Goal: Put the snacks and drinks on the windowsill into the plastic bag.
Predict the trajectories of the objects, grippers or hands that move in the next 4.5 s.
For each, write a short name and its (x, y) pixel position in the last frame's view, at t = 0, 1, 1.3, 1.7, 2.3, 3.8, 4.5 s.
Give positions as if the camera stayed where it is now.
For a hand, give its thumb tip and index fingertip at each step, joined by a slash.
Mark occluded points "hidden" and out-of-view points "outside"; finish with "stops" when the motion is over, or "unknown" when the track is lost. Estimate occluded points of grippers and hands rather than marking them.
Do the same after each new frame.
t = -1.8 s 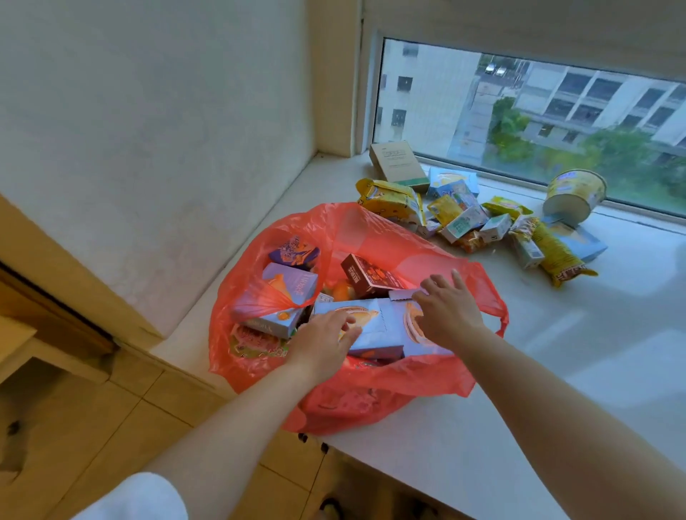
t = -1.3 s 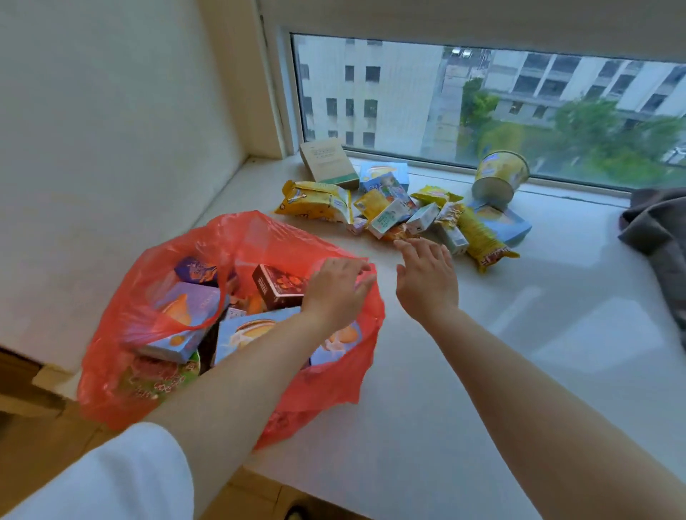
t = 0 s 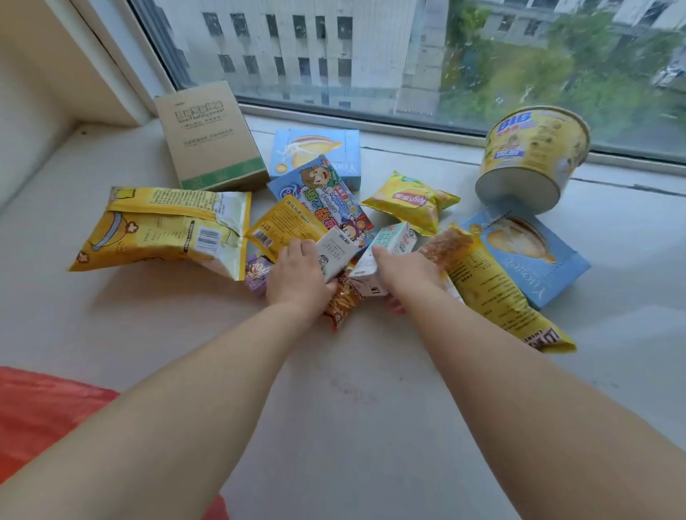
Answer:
white milk carton: (331, 255) (303, 336) (332, 348) (320, 357) outside hidden outside
white milk carton: (381, 257) (413, 294) (373, 310) (394, 327) outside hidden outside
orange-red snack packet: (343, 303) (343, 303) (343, 303) (360, 372) outside hidden outside
small orange-yellow snack packet: hidden (333, 338) (337, 337) (343, 335) (338, 498) hidden hidden
left hand: (336, 273)/(308, 243) (317, 321)/(303, 328) (352, 331)/(335, 334) (334, 333)/(355, 341) (299, 504)/(332, 510) outside outside
right hand: (374, 243)/(395, 268) (401, 291)/(405, 303) (365, 308)/(366, 314) (384, 333)/(361, 334) outside/(444, 498) outside outside

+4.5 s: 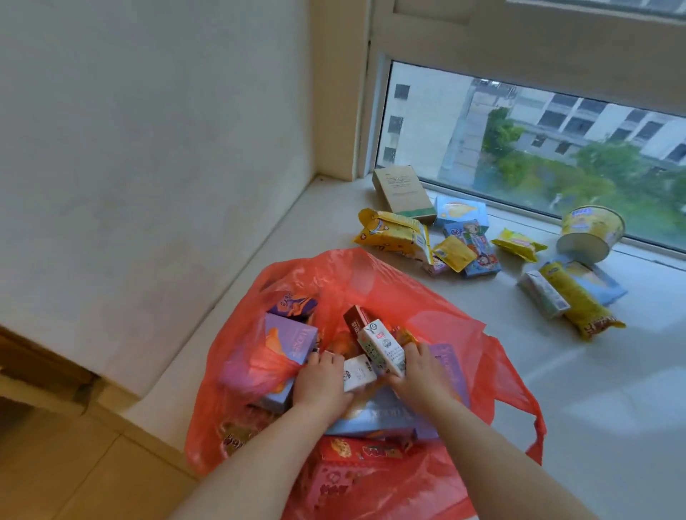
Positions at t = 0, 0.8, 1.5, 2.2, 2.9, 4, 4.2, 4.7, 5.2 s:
white milk carton: (356, 373) (346, 372) (337, 372) stops
white milk carton: (383, 347) (411, 361) stops
white milk carton: (543, 293) (543, 293) (543, 293) (541, 294) (528, 318) (408, 287) (356, 329) (323, 406) (318, 411)
orange-red snack packet: (405, 338) (446, 380) stops
long yellow snack bag: (579, 300) (579, 300) (579, 300) (570, 295) (569, 320) (459, 274) (395, 309) (382, 392) (369, 392)
left hand: (357, 386)/(341, 355) (400, 316)/(406, 291) (574, 292)/(557, 272) (551, 288)/(523, 289) (542, 316)/(521, 316) (428, 271)/(412, 254) (379, 318)/(358, 290) (326, 436)/(320, 380) (330, 426)/(321, 379)
right hand: (380, 367)/(400, 350) (440, 319)/(428, 300) (638, 335)/(618, 318) (570, 304)/(584, 288) (569, 334)/(584, 320) (433, 300)/(453, 275) (375, 335)/(391, 307) (384, 419)/(385, 370) (376, 416)/(371, 366)

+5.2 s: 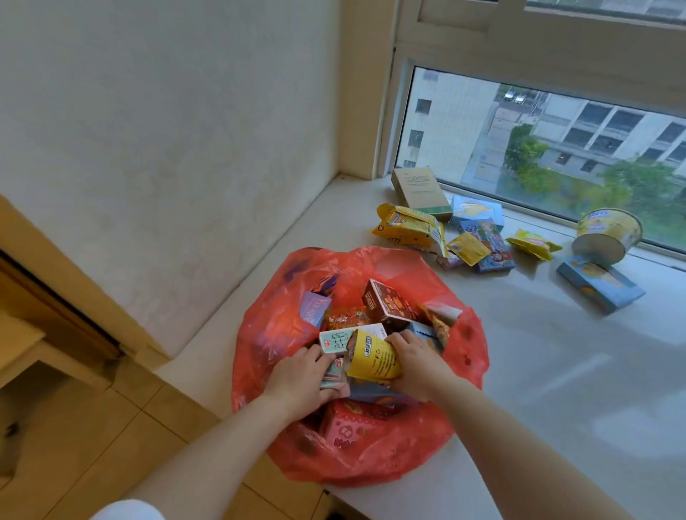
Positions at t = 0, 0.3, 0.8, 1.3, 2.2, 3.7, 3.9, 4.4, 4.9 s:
red plastic bag: (359, 365) (359, 365) (359, 365) (359, 347) (379, 348) (355, 353) (378, 357) stops
white milk carton: (332, 375) (312, 378) stops
long yellow snack bag: (381, 359) (397, 376) (403, 372) stops
left hand: (344, 384)/(337, 344) (356, 373)/(350, 344) (397, 332)/(399, 318) (439, 305)/(451, 292) (426, 242)/(433, 247) (213, 269)/(221, 257) (228, 285)/(236, 252) (333, 279)/(338, 254) (428, 216)/(426, 210)
right hand: (386, 381)/(384, 337) (395, 392)/(385, 345) (461, 337)/(478, 324) (480, 319)/(492, 333) (538, 287)/(530, 290) (381, 280)/(376, 270) (394, 280)/(383, 266) (426, 296)/(408, 275) (452, 231)/(453, 216)

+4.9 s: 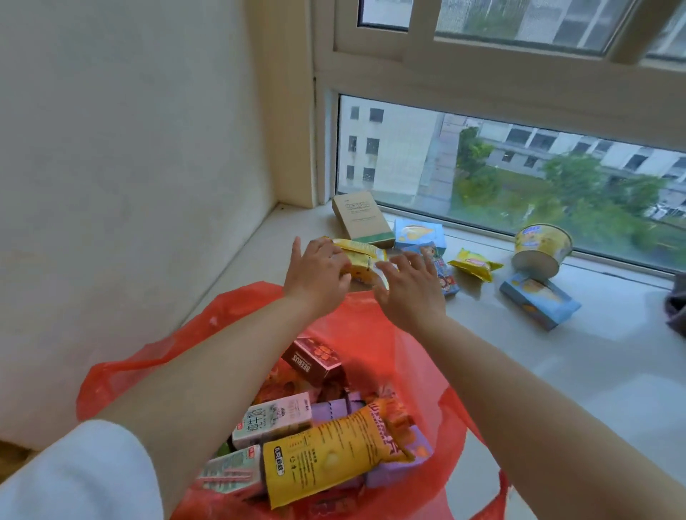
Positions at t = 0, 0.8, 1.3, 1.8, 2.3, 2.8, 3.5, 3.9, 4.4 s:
large yellow and white snack bag: (356, 259) (352, 259) (350, 267) (345, 269) (352, 244) (337, 272) (287, 390) (260, 377) (252, 394)
small flat yellow sachet: (412, 277) (412, 277) (408, 281) (409, 302) (426, 270) (427, 277) hidden hidden hidden
small purple snack pack: (395, 291) (395, 291) (393, 293) (391, 303) (414, 265) (411, 279) (332, 366) (322, 392) (332, 386)
left hand: (347, 270)/(348, 261) (365, 273)/(375, 250) (356, 280)/(361, 246) (341, 272)/(345, 253) (346, 249)/(348, 227) (323, 290)/(320, 249) (273, 392)/(282, 348) (240, 375)/(259, 327) (240, 393)/(268, 351)
right hand: (375, 283)/(378, 264) (404, 293)/(411, 280) (390, 295)/(387, 275) (387, 299)/(392, 295) (410, 280)/(418, 259) (405, 296)/(413, 260) (319, 382)/(332, 342) (328, 406)/(323, 370) (353, 400)/(336, 367)

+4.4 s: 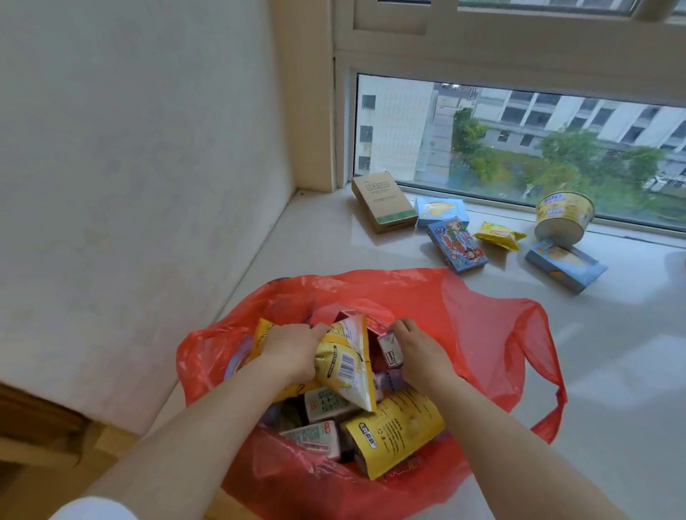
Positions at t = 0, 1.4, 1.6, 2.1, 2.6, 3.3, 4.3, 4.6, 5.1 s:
blue cartoon snack box: (458, 244) (458, 244) (458, 244) (455, 247) (451, 259) (482, 274) (504, 278) (496, 301) (489, 316)
small yellow Lay's chip bag: (499, 236) (499, 236) (499, 236) (499, 236) (498, 235) (551, 252) (555, 267) (551, 290) (541, 330)
light blue yogurt cake box: (565, 264) (565, 264) (565, 264) (565, 264) (565, 264) (565, 264) (559, 286) (548, 305) (541, 341)
left hand: (306, 359)/(325, 321) (435, 260)/(426, 240) (448, 253)/(439, 234) (465, 241)/(446, 243) (462, 249)/(432, 244) (495, 264)/(480, 269) (513, 268)/(497, 275) (508, 290)/(492, 296) (497, 315)/(479, 307)
right hand: (410, 361)/(390, 333) (468, 270)/(463, 253) (489, 266)/(488, 253) (498, 243)/(503, 238) (483, 240)/(504, 223) (549, 248)/(567, 243) (541, 265)/(571, 261) (537, 284)/(569, 287) (550, 311)/(554, 341)

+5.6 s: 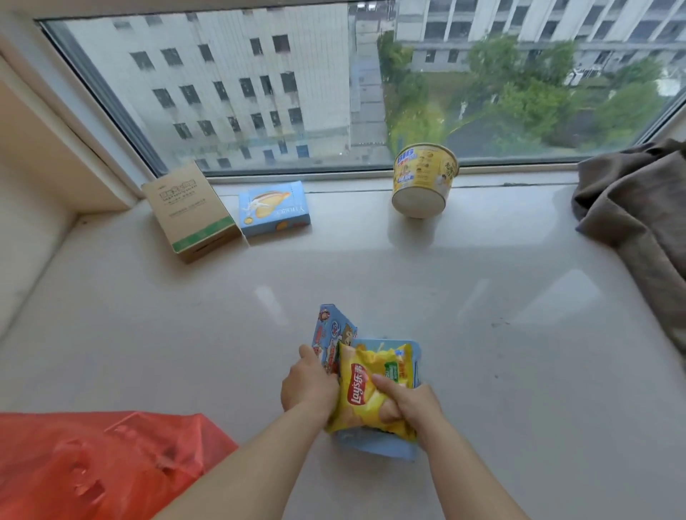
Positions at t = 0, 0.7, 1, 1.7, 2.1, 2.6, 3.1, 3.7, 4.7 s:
red plastic bag: (96, 463) (96, 463) (96, 463) (96, 463) (96, 463) (96, 463) outside outside outside
small yellow Lay's chip bag: (372, 389) (293, 355) (13, 501) outside outside outside outside outside outside
light blue yogurt cake box: (381, 401) (307, 379) outside outside outside outside outside outside outside
left hand: (331, 367)/(313, 360) (172, 347)/(121, 336) outside outside outside outside outside outside outside
right hand: (366, 378)/(385, 389) (265, 379)/(316, 330) outside/(85, 436) outside outside outside outside outside outside

